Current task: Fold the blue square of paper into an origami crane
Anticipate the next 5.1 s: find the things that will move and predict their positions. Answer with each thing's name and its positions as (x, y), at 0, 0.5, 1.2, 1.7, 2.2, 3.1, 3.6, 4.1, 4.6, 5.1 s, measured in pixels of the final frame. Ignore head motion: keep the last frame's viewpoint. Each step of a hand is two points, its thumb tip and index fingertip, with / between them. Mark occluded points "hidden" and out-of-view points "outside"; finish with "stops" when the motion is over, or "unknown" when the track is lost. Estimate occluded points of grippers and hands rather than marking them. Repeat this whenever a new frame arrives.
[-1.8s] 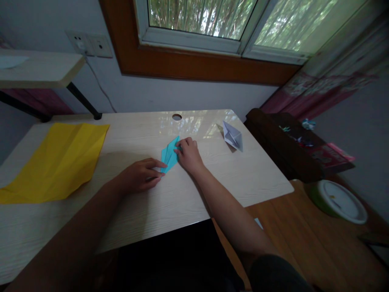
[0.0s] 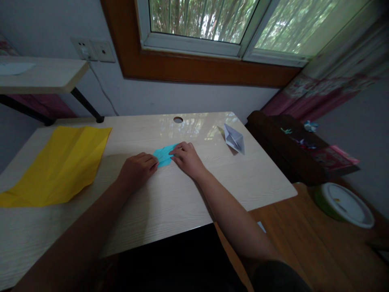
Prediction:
blue folded origami paper: (165, 156) (164, 156) (163, 156) (163, 160) (158, 147) (163, 150) (165, 149) (167, 153) (174, 150) (176, 149)
left hand: (157, 164)/(157, 164) (158, 165)/(157, 164) (156, 163)/(157, 164) (157, 164)/(158, 160) (148, 154)/(148, 152) (163, 160)/(161, 153) (165, 164)/(163, 154) (166, 168)/(163, 156) (167, 167)/(162, 158) (163, 162)/(159, 150)
right hand: (172, 158)/(169, 154) (170, 158)/(169, 156) (170, 159)/(168, 156) (169, 159)/(167, 157) (187, 144)/(182, 135) (164, 159)/(169, 150) (165, 157)/(171, 147) (165, 156)/(171, 144) (172, 149)/(180, 142) (177, 145)/(185, 140)

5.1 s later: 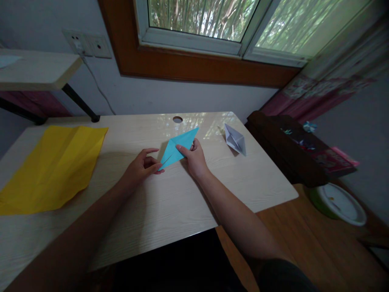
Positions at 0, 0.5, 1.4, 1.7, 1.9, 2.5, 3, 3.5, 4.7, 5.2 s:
blue folded origami paper: (176, 150) (172, 151) (160, 161) (160, 161) (162, 161) (163, 160) (166, 161) stops
left hand: (163, 165)/(158, 152) (163, 168)/(158, 148) (153, 171)/(153, 161) (157, 176)/(156, 173) (157, 174)/(157, 173) (157, 171)/(157, 173) (159, 173)/(160, 170) (160, 174)/(161, 171) (162, 173)/(167, 171) (164, 177)/(171, 175)
right hand: (177, 146)/(185, 141) (173, 149)/(182, 140) (164, 173)/(161, 171) (165, 173)/(162, 170) (167, 171)/(164, 170) (168, 166)/(169, 167) (170, 161)/(174, 162) (169, 161)/(174, 161) (170, 163)/(170, 160) (170, 164)/(171, 164)

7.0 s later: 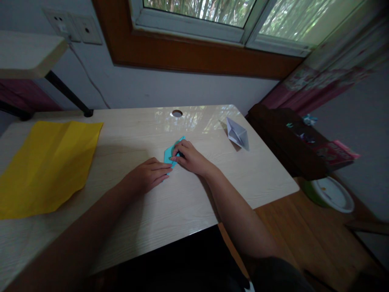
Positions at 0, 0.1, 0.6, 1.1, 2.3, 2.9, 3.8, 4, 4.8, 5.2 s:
left hand: (168, 177)/(174, 171) (167, 176)/(174, 171) (167, 177)/(174, 172) (168, 178)/(174, 173) (167, 181)/(175, 175) (165, 182)/(172, 179) (165, 181)/(172, 177) (165, 182)/(172, 178) (166, 184)/(170, 182) (167, 181)/(178, 174)
right hand: (172, 159)/(174, 158) (174, 158)/(175, 157) (174, 155)/(176, 156) (174, 155)/(177, 154) (176, 153)/(179, 152) stops

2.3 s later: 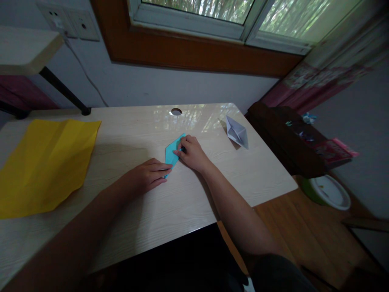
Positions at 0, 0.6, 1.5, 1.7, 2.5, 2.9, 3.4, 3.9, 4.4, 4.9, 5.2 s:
left hand: (166, 180)/(174, 173) (164, 180)/(171, 177) (164, 180)/(171, 176) (163, 180)/(170, 176) (164, 182)/(169, 180) (166, 179)/(177, 172) (167, 180)/(177, 172) (168, 179)/(178, 169) (170, 179)/(176, 165) stops

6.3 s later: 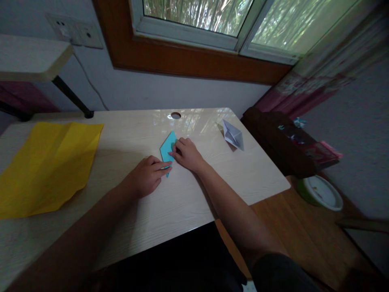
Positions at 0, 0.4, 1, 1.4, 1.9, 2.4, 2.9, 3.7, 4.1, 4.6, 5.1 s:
blue folded origami paper: (167, 152) (167, 152) (167, 152) (168, 151) (168, 151) (165, 151) (161, 156) (149, 154) (153, 158) stops
left hand: (159, 175)/(174, 170) (160, 174)/(172, 173) (159, 176)/(170, 178) (158, 176)/(170, 178) (160, 176)/(170, 177) (158, 169)/(171, 166) (160, 173)/(166, 170) (157, 166)/(162, 162) (156, 166)/(158, 162) (156, 165)/(158, 163) (152, 164)/(154, 163)
right hand: (170, 153)/(174, 152) (170, 153)/(174, 152) (170, 152)/(174, 152) (178, 144)/(181, 145) (177, 145)/(178, 146) (170, 156)/(168, 153) (170, 162)/(166, 161) (169, 163)/(166, 162) (167, 163)/(165, 163) stops

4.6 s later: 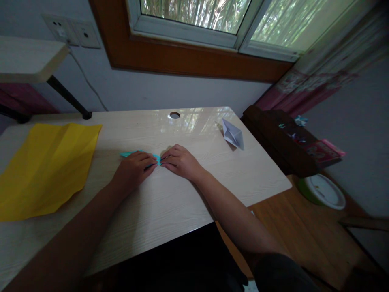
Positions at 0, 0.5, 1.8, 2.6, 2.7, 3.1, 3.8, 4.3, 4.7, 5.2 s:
left hand: (155, 166)/(157, 164) (151, 165)/(153, 164) (150, 158)/(149, 160) (150, 157)/(150, 154) (149, 156)/(150, 152) (147, 155)/(146, 146) (154, 161)/(151, 157) (152, 160)/(151, 158) (152, 160)/(152, 158) (153, 162)/(152, 162)
right hand: (162, 165)/(161, 165) (163, 163)/(162, 163) (163, 159)/(164, 159) (162, 158)/(161, 155) (162, 159)/(161, 155) (162, 167)/(155, 167) (159, 165)/(160, 165) (163, 162)/(161, 162) (164, 160)/(159, 155) (162, 160)/(159, 155)

